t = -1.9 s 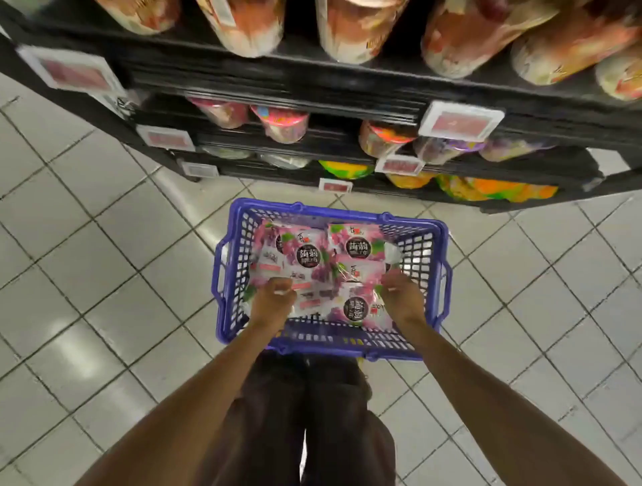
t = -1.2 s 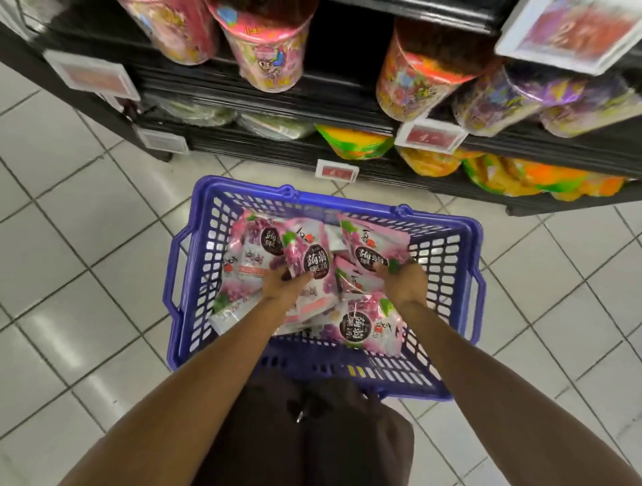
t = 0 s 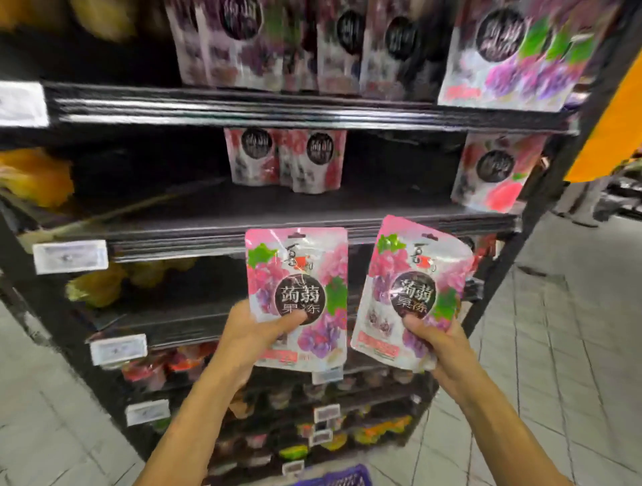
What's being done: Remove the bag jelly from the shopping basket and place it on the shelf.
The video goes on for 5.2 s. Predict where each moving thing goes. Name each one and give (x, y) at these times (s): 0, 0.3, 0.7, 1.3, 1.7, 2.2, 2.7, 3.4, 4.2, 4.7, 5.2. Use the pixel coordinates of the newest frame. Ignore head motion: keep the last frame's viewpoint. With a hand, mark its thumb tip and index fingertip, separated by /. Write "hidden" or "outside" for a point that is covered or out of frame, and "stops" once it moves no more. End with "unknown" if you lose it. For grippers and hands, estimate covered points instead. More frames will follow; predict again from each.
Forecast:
pink grape jelly pouch: (411, 294) (454, 225) (490, 121) (458, 37) (457, 40) (455, 39) (485, 27) stops
pink grape jelly pouch: (297, 299) (323, 225) (362, 148) (384, 114) (387, 108) (407, 101) (428, 60) (425, 34) hidden hidden hidden
left hand: (305, 321)/(296, 298) (332, 247)/(319, 229) (375, 161)/(354, 150) (391, 126)/(374, 115) (398, 120)/(375, 110) (416, 114)/(394, 105) (420, 41)/(400, 51) (412, 102)/(422, 86) (287, 338)/(301, 334) outside outside
right hand: (399, 321)/(401, 317) (443, 257)/(441, 241) (485, 143)/(490, 131) (450, 54)/(463, 47) (459, 82)/(486, 59) (459, 87)/(491, 61) (452, 55)/(449, 60) (432, 62)/(450, 46) (354, 339)/(353, 334) outside outside

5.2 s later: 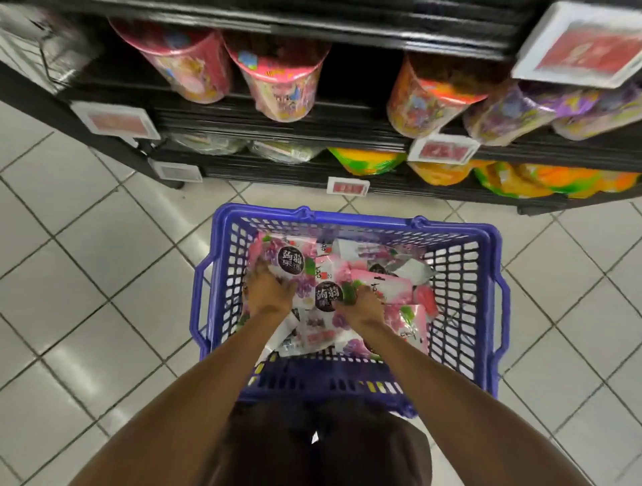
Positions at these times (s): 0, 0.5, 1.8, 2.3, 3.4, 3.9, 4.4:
pink grape jelly pouch: (326, 299) (372, 327) hidden hidden hidden hidden hidden
pink grape jelly pouch: (283, 266) (292, 288) hidden hidden hidden hidden hidden
left hand: (294, 279)/(269, 262) (303, 310)/(284, 298) unknown
right hand: (333, 307)/(351, 302) (365, 319)/(373, 309) unknown

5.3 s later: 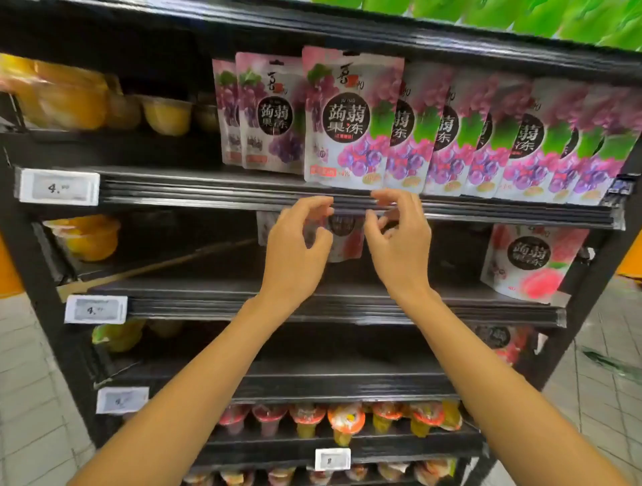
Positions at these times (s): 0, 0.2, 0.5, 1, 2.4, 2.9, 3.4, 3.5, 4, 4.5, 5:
pink grape jelly pouch: hidden hidden outside outside outside (302, 471) (275, 318) (282, 286) (287, 143) (262, 94) (229, 82)
pink grape jelly pouch: hidden outside outside outside outside (230, 466) (199, 303) (200, 278) (222, 200) (227, 175) (229, 174)
left hand: (322, 229)/(332, 199) (282, 325)/(298, 309) outside outside outside outside/(214, 485) (164, 339)/(173, 326) (164, 310)/(173, 301) (183, 209)/(190, 202) (186, 173)/(186, 167) (180, 172)/(186, 165)
right hand: (373, 211)/(374, 195) (350, 336)/(346, 323) outside outside outside outside/(316, 484) (294, 334)/(310, 317) (302, 303)/(316, 285) (311, 169)/(330, 173) (281, 119)/(315, 119) (280, 154)/(320, 127)

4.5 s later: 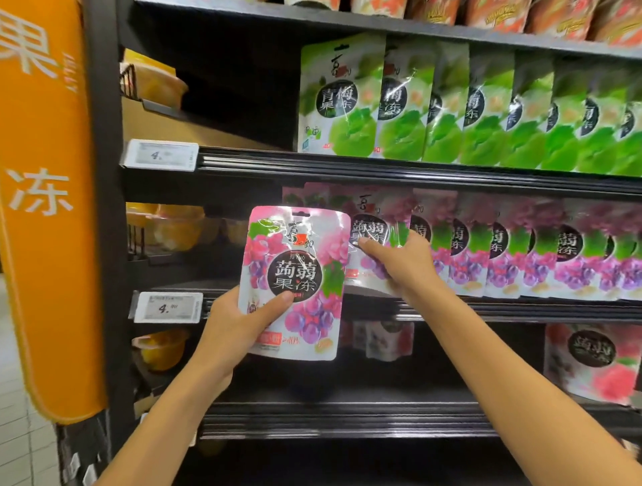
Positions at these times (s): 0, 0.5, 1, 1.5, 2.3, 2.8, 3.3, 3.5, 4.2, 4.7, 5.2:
pink grape jelly pouch: (371, 238) (359, 238) (364, 223) stops
pink grape jelly pouch: (294, 283) (288, 280) (293, 262) (318, 233) (308, 214) stops
left hand: (291, 296)/(282, 286) (286, 295)/(280, 284) (295, 276)/(289, 267) (308, 257)/(294, 229) (323, 289)/(316, 254) (322, 364)/(333, 354) outside outside outside outside outside
right hand: (357, 241)/(381, 238) (357, 270)/(389, 246) (367, 256)/(386, 243) (337, 232)/(357, 219) (342, 267)/(355, 253) (373, 361)/(375, 353) outside outside outside outside outside

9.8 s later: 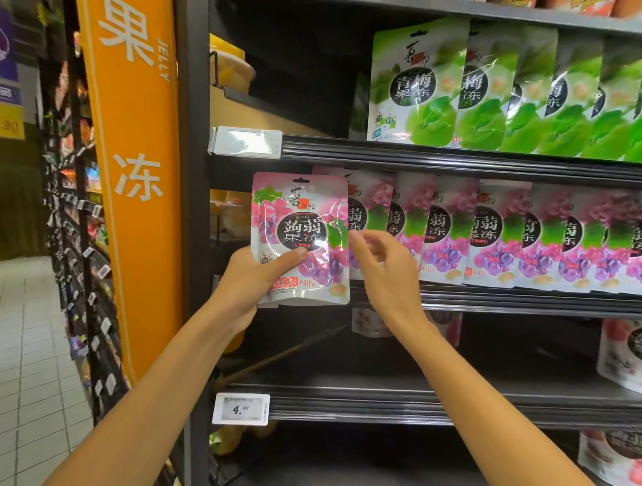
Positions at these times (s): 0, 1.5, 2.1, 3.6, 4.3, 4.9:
pink grape jelly pouch: (448, 230) (448, 230) (448, 230) (475, 223) (481, 232) hidden
pink grape jelly pouch: (411, 215) (411, 215) (445, 217) (439, 229) (439, 229) hidden
pink grape jelly pouch: (368, 208) (374, 221) (402, 226) (402, 226) (402, 226) hidden
pink grape jelly pouch: (300, 238) (333, 218) (333, 218) (333, 218) (333, 218) hidden
left hand: (303, 253)/(294, 243) (340, 273)/(339, 233) (374, 275)/(366, 238) (377, 279)/(366, 240) (383, 283)/(378, 246) outside
right hand: (346, 235)/(354, 234) (379, 244)/(379, 251) (420, 244)/(425, 245) (475, 248)/(481, 249) (499, 253)/(502, 256) outside

